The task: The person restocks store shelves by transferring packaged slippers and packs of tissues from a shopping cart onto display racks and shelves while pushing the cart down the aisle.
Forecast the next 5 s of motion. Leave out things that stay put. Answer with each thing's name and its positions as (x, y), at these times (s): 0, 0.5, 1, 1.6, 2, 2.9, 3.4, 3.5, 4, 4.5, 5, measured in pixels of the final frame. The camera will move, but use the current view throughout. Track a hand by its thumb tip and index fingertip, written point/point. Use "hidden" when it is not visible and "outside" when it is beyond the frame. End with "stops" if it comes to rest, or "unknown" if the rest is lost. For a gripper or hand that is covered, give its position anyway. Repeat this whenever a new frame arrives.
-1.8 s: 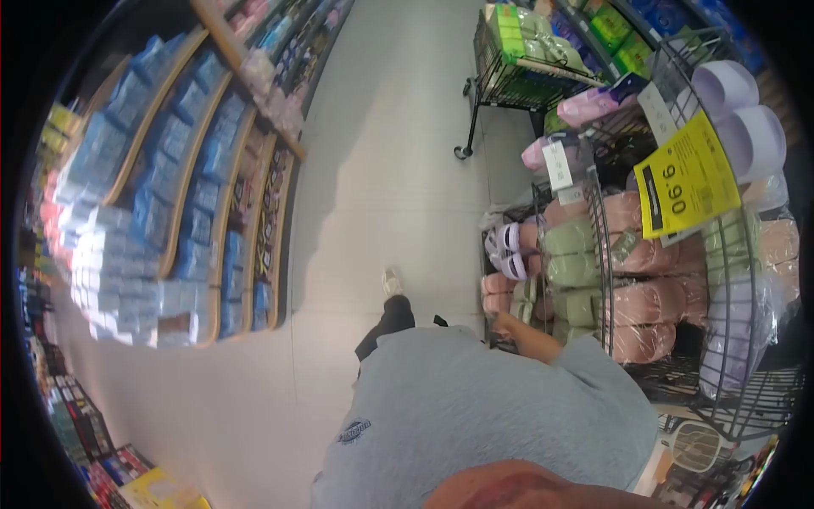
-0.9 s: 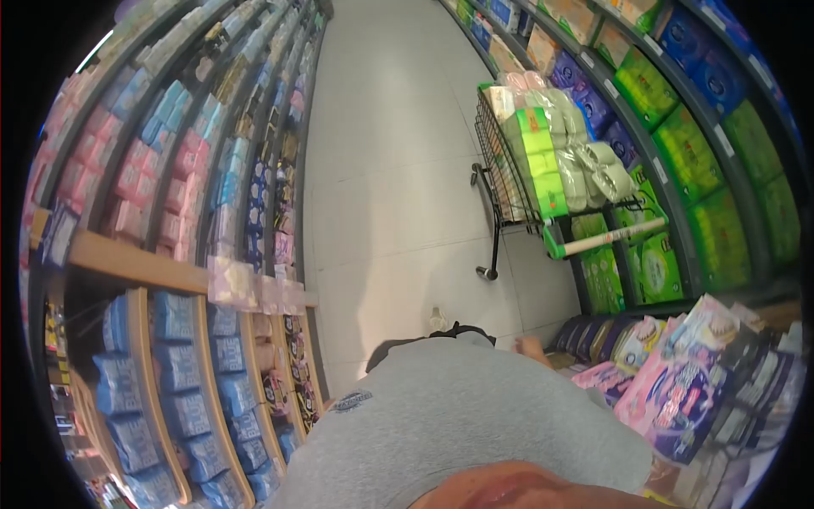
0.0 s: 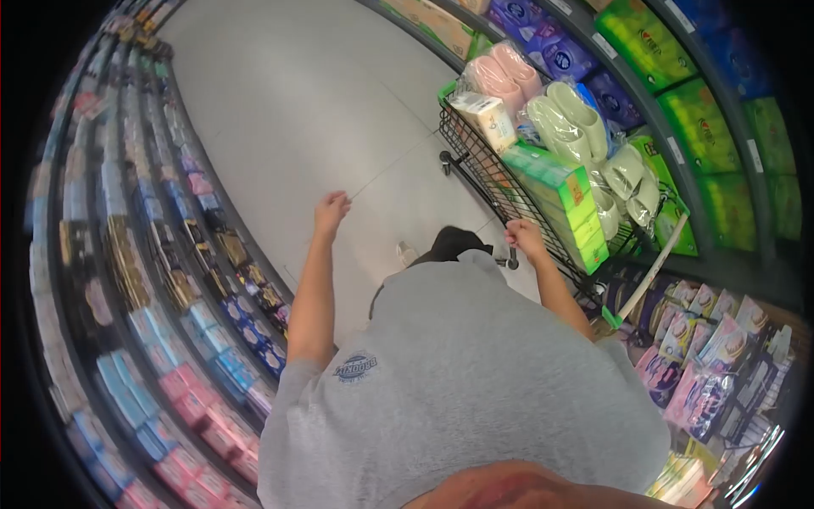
bagged pink slippers: (504, 76) (504, 76) (504, 76) (514, 74) (509, 54) (406, 136) (391, 302) (408, 352) (484, 409) (533, 495) (582, 491)
left hand: (343, 194)/(345, 193) (318, 184)/(319, 189) (392, 54)/(388, 56) (511, 56)/(516, 56) (506, 37)/(505, 41) (383, 101)/(397, 118) (398, 253)/(405, 268) (420, 303)/(426, 315) (490, 378)/(489, 378) (533, 476)/(534, 473) (583, 480)/(583, 475)
right hand: (509, 225)/(506, 225) (445, 80)/(442, 93) (486, 74)/(468, 83) (488, 69)/(478, 78) (482, 59)/(477, 58) (346, 139)/(362, 161) (341, 284)/(350, 301) (361, 331)/(369, 347) (447, 410)/(449, 415) (504, 502)/(507, 502) (563, 504)/(564, 501)

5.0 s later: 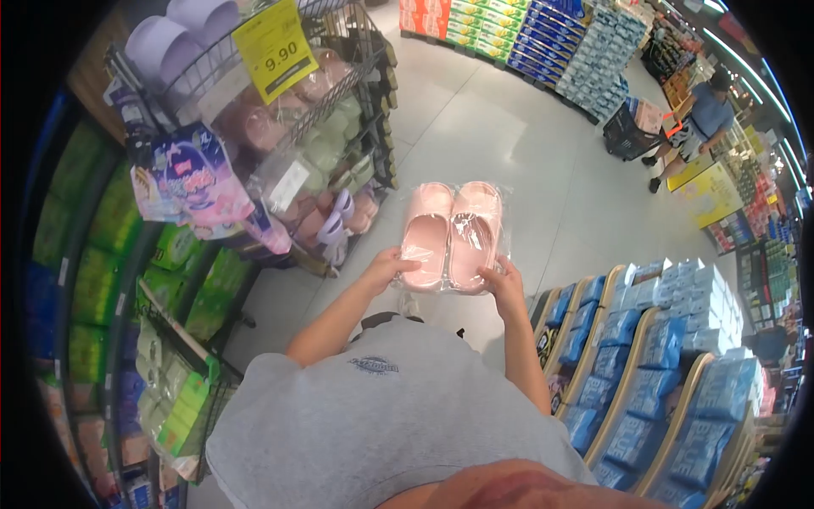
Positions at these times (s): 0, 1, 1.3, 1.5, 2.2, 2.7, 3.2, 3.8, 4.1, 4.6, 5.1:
bagged pink slippers: (452, 237) (322, 52) (305, 66) (290, 93) (263, 141) (288, 118) (280, 109) stops
left hand: (419, 264)/(422, 254) (315, 72)/(294, 79) (292, 88)/(275, 90) (266, 121)/(253, 125) (240, 162)/(219, 169) (269, 132)/(256, 143) (341, 237)/(330, 233) (462, 448)/(463, 445) (379, 462)/(381, 458) (314, 499)/(318, 496) (188, 475)/(189, 471)
right hand: (484, 268)/(489, 252) (352, 45)/(348, 46) (328, 60)/(325, 60) (303, 85)/(299, 83) (276, 120)/(267, 119) (300, 95)/(299, 93) (348, 186)/(345, 186) (341, 308)/(339, 305) (295, 406)/(297, 403) (215, 462)/(218, 459) (153, 398)/(157, 396)

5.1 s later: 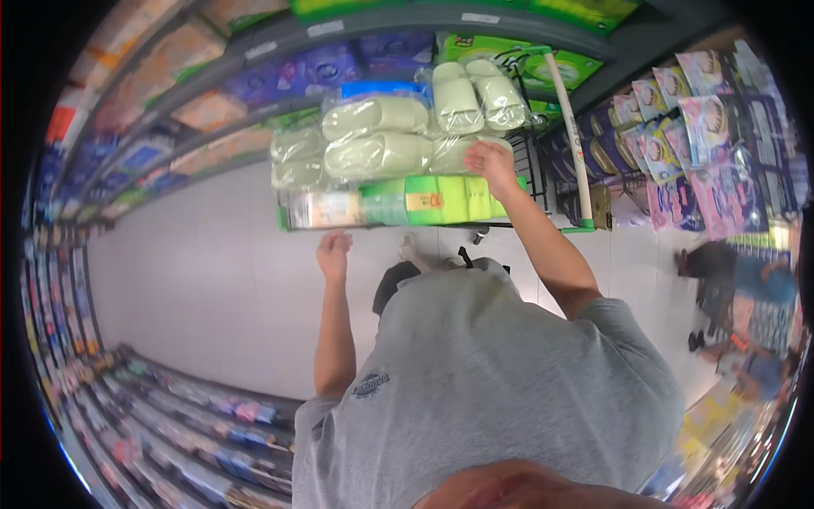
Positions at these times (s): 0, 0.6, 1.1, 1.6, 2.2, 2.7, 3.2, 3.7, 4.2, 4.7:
bagged light green slippers: (477, 97) (477, 97) (478, 138) (567, 223) (651, 358) (661, 397) (701, 375) (707, 349) (724, 343) (737, 307)
left hand: (340, 234)/(342, 230) (409, 127)/(413, 121) (415, 71)/(416, 74) (509, 174)/(525, 171) (632, 350)/(635, 343) (659, 383)/(657, 380) (698, 361)/(697, 360) (701, 346)/(701, 339) (715, 352)/(717, 339) (727, 321)/(728, 308)
right hand: (474, 145)/(470, 145) (464, 125)/(464, 127) (532, 175)/(526, 168) (646, 280)/(622, 243) (644, 397)/(643, 385) (643, 425)/(643, 420) (687, 401)/(687, 397) (698, 374)/(698, 368) (714, 366)/(714, 359) (734, 328)/(732, 322)

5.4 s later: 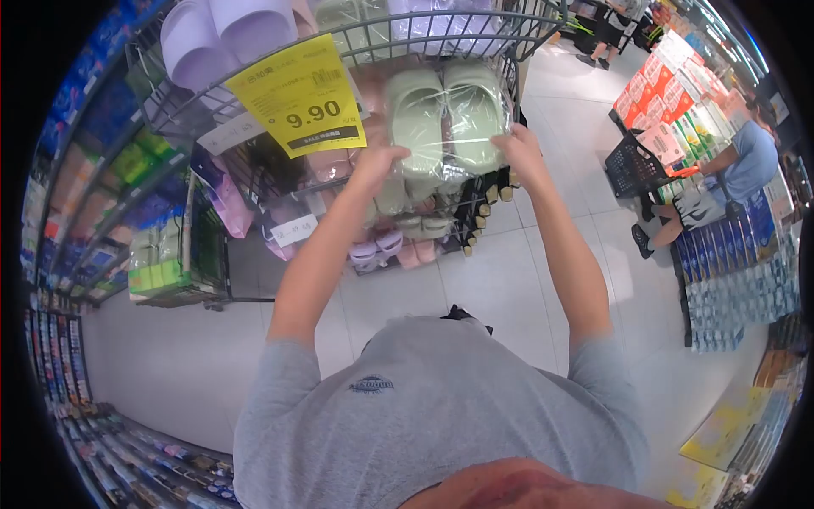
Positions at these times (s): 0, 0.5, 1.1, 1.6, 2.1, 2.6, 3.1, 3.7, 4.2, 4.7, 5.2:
bagged light green slippers: (148, 248) (148, 248) (148, 248) (148, 248) (148, 248) (148, 248) (148, 248) (147, 253) (136, 257) (126, 253) (170, 352)
left hand: (404, 151)/(403, 133) (415, 134)/(399, 123) (418, 186)/(407, 163) (352, 465)/(359, 471) (271, 417)/(274, 416) (260, 431)/(265, 436) (152, 332)/(155, 331) (133, 240)/(132, 236) (123, 254)/(127, 253) (108, 265)/(116, 252) (130, 330)/(142, 328)
right hand: (496, 138)/(496, 132) (481, 125)/(489, 110) (476, 173)/(478, 151) (467, 348)/(475, 347) (290, 310)/(294, 312) (240, 309)/(246, 306) (129, 304)/(131, 304) (117, 288)/(129, 290) (122, 271)/(130, 271) (106, 282)/(111, 277) (135, 370)/(146, 369)

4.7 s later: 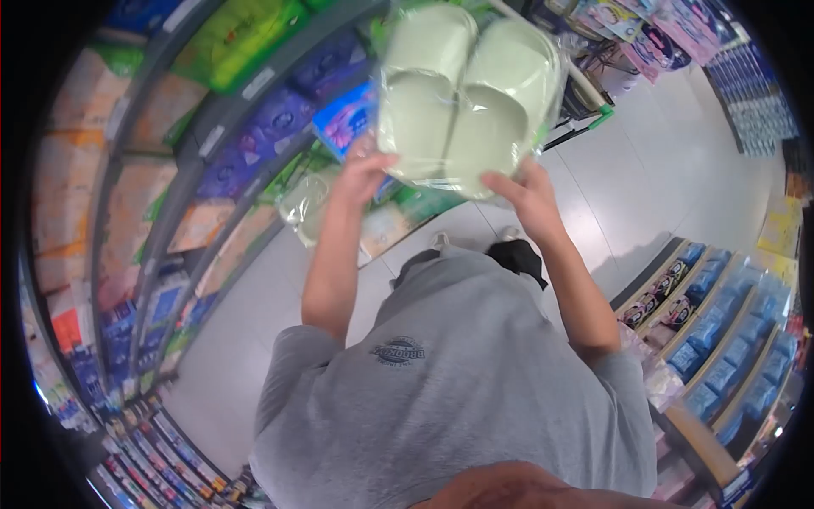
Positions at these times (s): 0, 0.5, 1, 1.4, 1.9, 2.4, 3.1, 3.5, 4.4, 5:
bagged light green slippers: (468, 99) (692, 187) (703, 202) (725, 182) (720, 140) (684, 97) (693, 54) (671, 19) (622, 5) (621, 11)
left hand: (392, 159)/(395, 120) (688, 193)/(695, 175) (716, 202)/(715, 195) (735, 170)/(734, 168) (734, 130)/(728, 126) (716, 106)/(707, 102) (730, 76)/(720, 63) (721, 49)/(710, 39) (695, 36)/(687, 24) (705, 43)/(702, 33)
right hand: (485, 174)/(485, 156) (709, 246)/(706, 232) (726, 241)/(721, 232) (749, 204)/(745, 198) (748, 158)/(742, 152) (729, 108)/(720, 104) (741, 82)/(733, 73) (733, 53)/(724, 43) (707, 27)/(696, 17) (710, 39)/(702, 27)

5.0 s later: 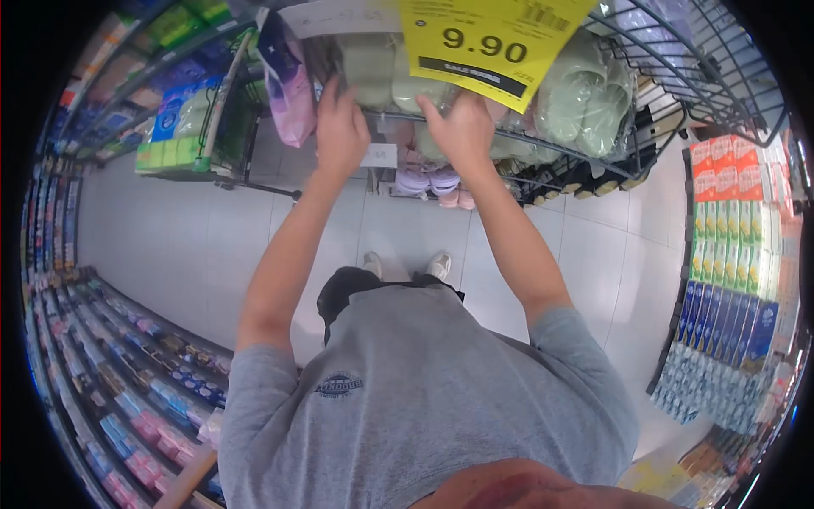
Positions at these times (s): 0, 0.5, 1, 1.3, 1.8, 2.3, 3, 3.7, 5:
bagged light green slippers: (392, 74) (494, 74) hidden hidden hidden hidden hidden hidden hidden
bagged light green slippers: (197, 112) (197, 112) (197, 112) (197, 112) (197, 112) (197, 112) (195, 117) (171, 94) (218, 322)
left hand: (356, 108)/(355, 87) (281, 319)/(285, 323) (233, 333)/(236, 334) (195, 284)/(198, 281) (158, 278)/(163, 279) (139, 132)/(143, 129) (185, 112)/(193, 94) (149, 97)/(154, 91) (173, 295)/(190, 296)
right hand: (419, 107)/(448, 88) (437, 300)/(438, 294) (274, 203)/(282, 206) (225, 219)/(228, 221) (118, 189)/(122, 188) (153, 124)/(161, 124) (159, 119)/(168, 121) (154, 118)/(163, 122) (177, 347)/(191, 348)

